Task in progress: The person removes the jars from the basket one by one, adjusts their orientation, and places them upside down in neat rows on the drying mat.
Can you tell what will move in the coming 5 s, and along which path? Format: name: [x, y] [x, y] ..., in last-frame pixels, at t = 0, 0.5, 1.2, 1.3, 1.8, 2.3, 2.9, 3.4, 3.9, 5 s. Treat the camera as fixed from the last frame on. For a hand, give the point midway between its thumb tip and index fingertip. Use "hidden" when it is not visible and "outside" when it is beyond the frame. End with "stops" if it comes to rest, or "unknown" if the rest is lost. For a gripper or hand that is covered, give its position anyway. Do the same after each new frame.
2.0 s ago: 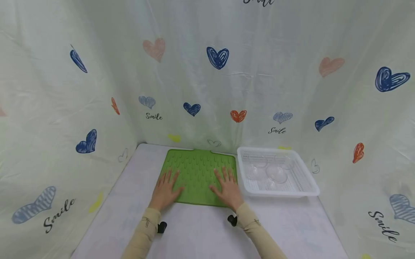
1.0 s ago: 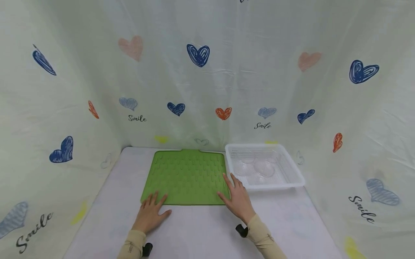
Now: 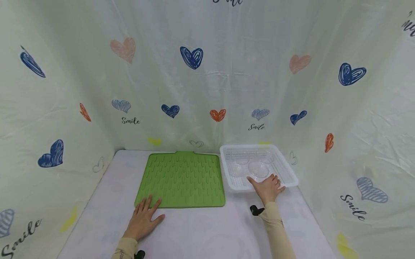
clear plastic jar: [257, 173] [257, 173] [257, 171] [258, 170] [260, 166] [261, 164] [244, 164] [219, 170] [206, 177] [199, 181]
left hand: [159, 210] [158, 210] [158, 211] [158, 211] [158, 211] [158, 211] [156, 208] [162, 183] [187, 176] [186, 180]
right hand: [260, 178] [258, 176] [258, 174] [258, 173] [260, 169] [260, 167] [245, 164] [216, 172] [200, 181] [196, 182]

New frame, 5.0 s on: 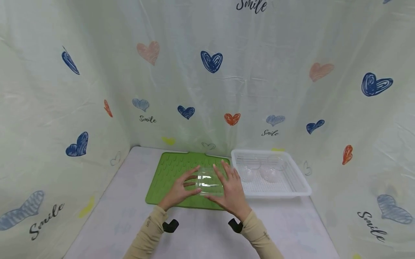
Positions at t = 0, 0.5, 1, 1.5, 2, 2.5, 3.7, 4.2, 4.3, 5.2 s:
clear plastic jar: [212, 181] [211, 181] [210, 182] [206, 183] [201, 179] [193, 174] [177, 160] [173, 159] stops
left hand: [197, 180] [193, 179] [192, 180] [188, 183] [169, 195] [160, 210] [160, 211] [161, 213] [161, 213] [160, 207]
right hand: [208, 182] [232, 172] [219, 181] [216, 182] [211, 177] [199, 171] [175, 159] [171, 160] [171, 160] [186, 166]

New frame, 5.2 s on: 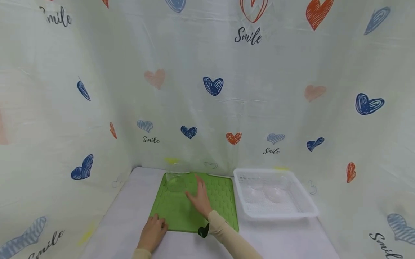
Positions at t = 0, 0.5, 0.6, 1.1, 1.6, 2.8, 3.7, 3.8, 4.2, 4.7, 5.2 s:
clear plastic jar: [254, 190] [254, 190] [254, 190] [254, 190] [254, 190] [255, 187] [248, 182] [244, 183] [227, 192] [222, 197] [220, 198]
left hand: [162, 229] [163, 229] [163, 227] [163, 228] [161, 227] [161, 228] [183, 200] [187, 196] [202, 193] [208, 197] [208, 198]
right hand: [188, 184] [221, 191] [229, 192] [261, 188] [254, 189] [256, 188] [248, 184] [244, 185] [225, 194] [217, 200] [216, 202]

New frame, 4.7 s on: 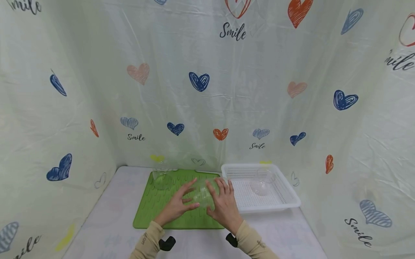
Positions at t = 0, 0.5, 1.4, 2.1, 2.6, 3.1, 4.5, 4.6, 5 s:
clear plastic jar: [209, 193] [207, 194] [202, 192] [199, 196] [202, 194] [204, 189] [190, 178] stops
left hand: [195, 193] [195, 194] [183, 193] [182, 196] [168, 202] [156, 223] [156, 226] stops
right hand: [205, 196] [203, 198] [222, 179] [208, 193] [212, 191] [214, 188] [191, 174] stops

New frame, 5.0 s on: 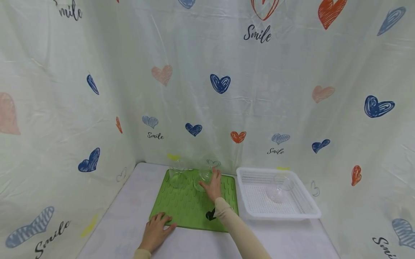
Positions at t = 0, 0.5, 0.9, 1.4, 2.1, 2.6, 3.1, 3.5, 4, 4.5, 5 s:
right hand: [203, 176] [203, 179] [207, 180] [224, 192] [283, 191] [287, 191] [286, 192] [284, 191] [283, 190] [287, 190] [278, 186]

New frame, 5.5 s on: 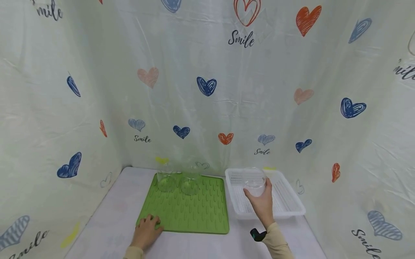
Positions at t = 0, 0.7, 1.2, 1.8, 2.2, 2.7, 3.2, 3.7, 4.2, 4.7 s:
clear plastic jar: [255, 182] [221, 189] [214, 197] [211, 201] [211, 200] [208, 198] [208, 201] [208, 202] [210, 194] [212, 186]
left hand: [158, 228] [187, 193] [198, 196] [198, 200] [196, 199] [190, 197] [191, 200] [190, 201] [164, 210] [156, 226]
right hand: [254, 184] [220, 192] [210, 202] [205, 206] [205, 204] [229, 186] [220, 195] [218, 196] [219, 190] [213, 182]

